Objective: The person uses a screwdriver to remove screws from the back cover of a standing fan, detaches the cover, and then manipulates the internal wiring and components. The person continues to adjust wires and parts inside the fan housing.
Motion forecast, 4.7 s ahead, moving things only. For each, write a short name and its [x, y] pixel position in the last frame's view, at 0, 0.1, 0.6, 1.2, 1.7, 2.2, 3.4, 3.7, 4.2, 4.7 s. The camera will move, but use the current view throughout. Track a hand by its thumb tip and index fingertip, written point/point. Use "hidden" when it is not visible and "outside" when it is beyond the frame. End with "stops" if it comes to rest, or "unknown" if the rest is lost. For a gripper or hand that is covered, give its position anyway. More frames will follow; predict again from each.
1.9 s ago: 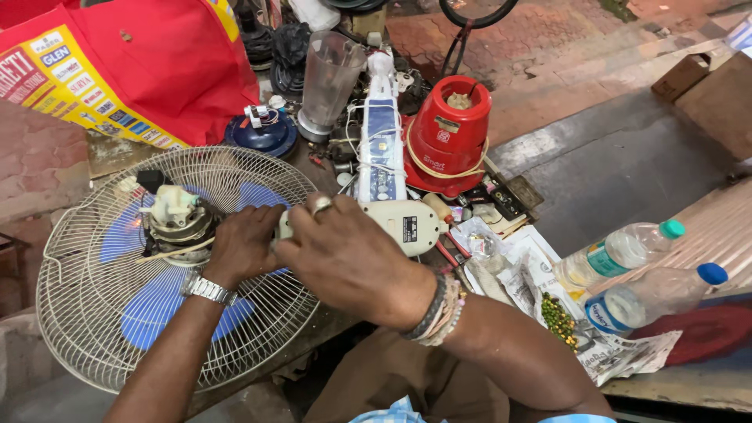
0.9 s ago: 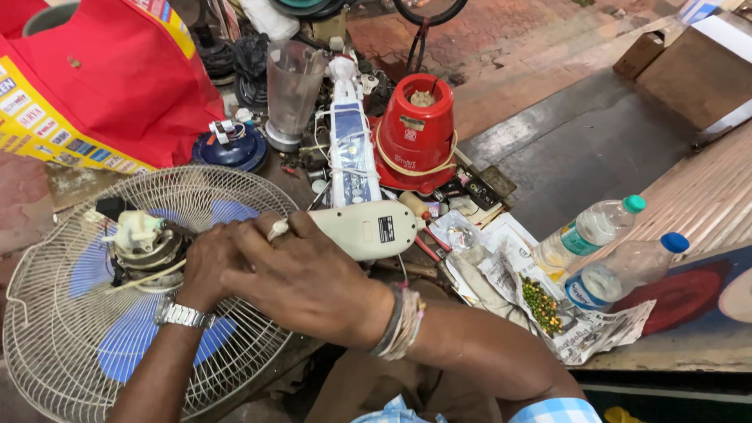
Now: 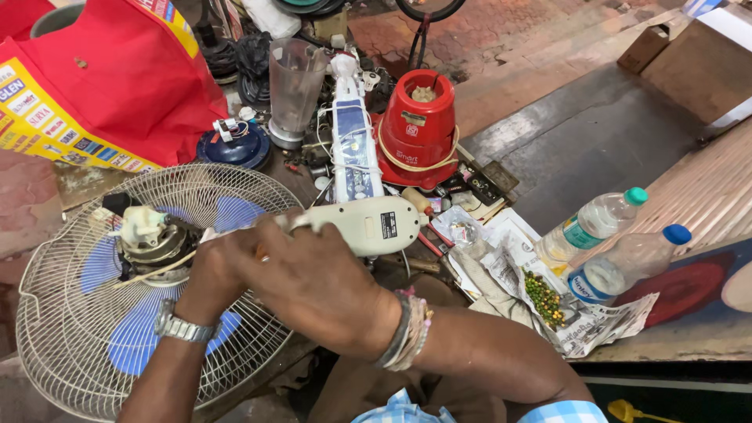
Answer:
orange-handled screwdriver: [263, 257] hidden hidden hidden hidden [273, 252] [280, 252] [284, 245] [385, 214] [389, 219]
left hand: [266, 253]/[269, 237] [268, 248]/[269, 232] [266, 255]/[270, 239] [273, 258]/[264, 237] [272, 254]/[274, 239] [267, 256]/[274, 234] [278, 266]/[264, 219] [275, 272]/[266, 217] [272, 268]/[265, 214] [273, 264]/[265, 218]
right hand: [266, 288]/[248, 260] [260, 277]/[256, 256] [267, 287]/[256, 271] [271, 261]/[267, 233] [268, 289]/[267, 276] [268, 284]/[269, 267] [290, 290]/[270, 257] [296, 266]/[285, 239] [405, 229]/[418, 209] [410, 231]/[426, 208]

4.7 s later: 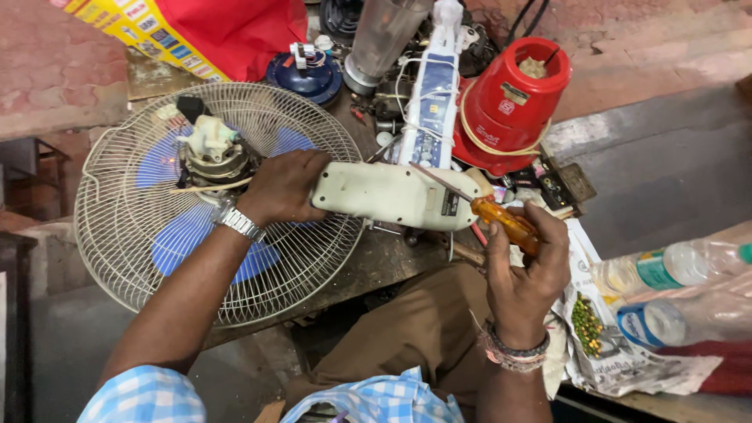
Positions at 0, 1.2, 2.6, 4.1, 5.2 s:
orange-handled screwdriver: [477, 206] [468, 186] [470, 185] [460, 185] [462, 183]
right hand: [497, 226]/[528, 207] [455, 201]/[476, 164] [459, 209]/[447, 181] [461, 199]/[457, 171] [464, 195]/[469, 162]

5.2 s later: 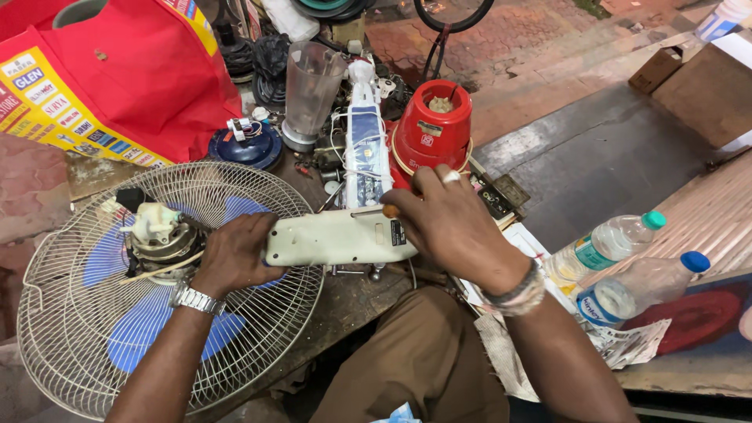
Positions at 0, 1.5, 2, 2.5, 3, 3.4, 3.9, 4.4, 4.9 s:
orange-handled screwdriver: [389, 211] [396, 218] [405, 218] [411, 222] [417, 263] [393, 269] stops
right hand: [393, 221]/[390, 192] [410, 234]/[400, 208] [411, 231]/[416, 200] [422, 235]/[425, 214] [437, 280]/[438, 261] [404, 290]/[403, 269] [417, 294]/[401, 279] [399, 290]/[410, 276] [393, 281]/[395, 252]

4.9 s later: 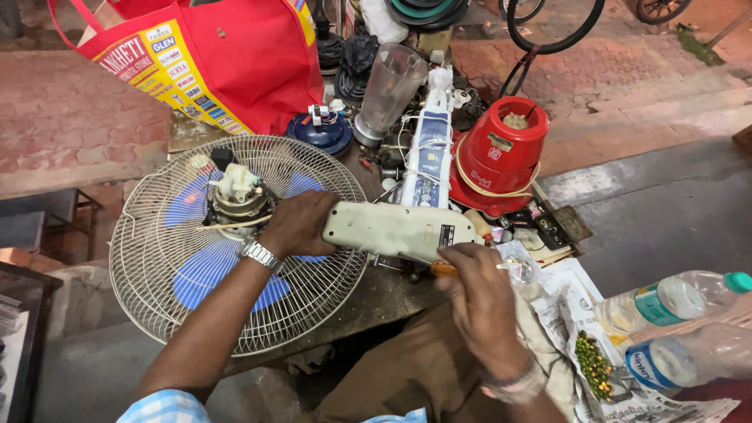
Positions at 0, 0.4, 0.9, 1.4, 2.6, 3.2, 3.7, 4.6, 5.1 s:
orange-handled screwdriver: [439, 268] [434, 262] [445, 263] [436, 260] [443, 273] [443, 274] [441, 277] [451, 282] [464, 267]
left hand: [331, 244]/[337, 200] [331, 244]/[335, 202] [333, 240]/[336, 198] [330, 244]/[337, 195] [412, 274]/[429, 257] [413, 275]/[422, 261] [417, 270]/[426, 262] [406, 269]/[413, 208] [401, 269]/[411, 208]
right hand: [443, 279]/[449, 252] [477, 268]/[464, 279] [470, 287]/[484, 262] [451, 277]/[433, 252] [448, 301]/[443, 284] [455, 290]/[469, 281] [466, 303]/[441, 269] [445, 296]/[456, 267] [485, 286]/[493, 261]

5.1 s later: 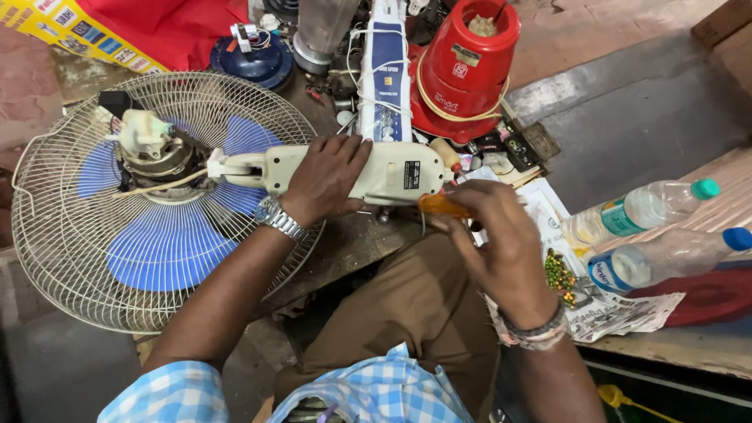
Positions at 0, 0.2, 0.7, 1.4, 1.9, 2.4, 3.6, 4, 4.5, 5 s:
orange-handled screwdriver: [427, 203] [477, 180] [496, 169] [490, 164] [494, 166] [494, 155] [485, 152] [505, 159] [487, 163] [504, 164]
left hand: [361, 209]/[365, 139] [357, 211]/[367, 141] [355, 209]/[366, 141] [350, 199]/[380, 145] [349, 205]/[379, 146] [349, 205]/[374, 146] stops
right hand: [451, 221]/[458, 193] [499, 199]/[517, 179] [511, 182]/[529, 159] [506, 175]/[511, 156] [523, 160]/[535, 159] [496, 163]/[523, 127] [491, 158]/[500, 141] [525, 162]/[541, 150] [491, 161]/[509, 156] [524, 163]/[535, 156]

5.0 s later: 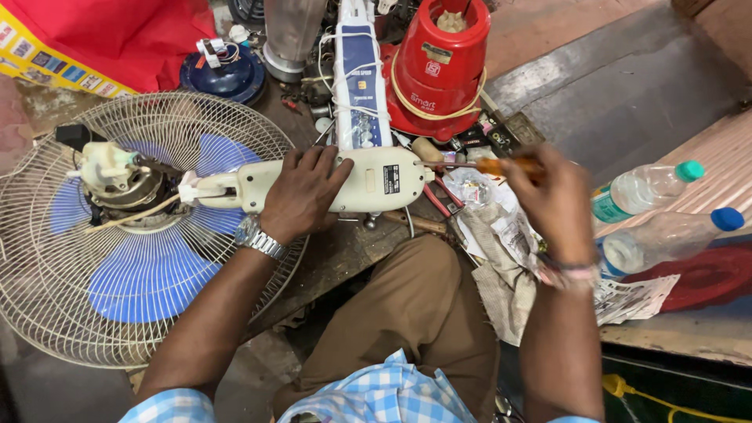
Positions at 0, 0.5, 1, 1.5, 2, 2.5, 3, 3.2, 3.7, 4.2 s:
orange-handled screwdriver: [484, 166] [480, 212] [461, 208] [463, 202] [467, 196] [469, 192] [460, 191] [470, 188] stops
left hand: [331, 215]/[347, 159] [329, 222]/[347, 161] [333, 218]/[347, 161] [340, 209]/[348, 155] [313, 211]/[319, 144] [307, 208]/[309, 144] stops
right hand: [504, 163]/[514, 155] [497, 215]/[509, 205] [470, 217]/[477, 202] [476, 219]/[474, 203] [478, 201]/[493, 168] [502, 197]/[511, 191] [473, 203]/[469, 176] [499, 192]/[512, 183] [479, 204]/[478, 178] [478, 203]/[484, 165]

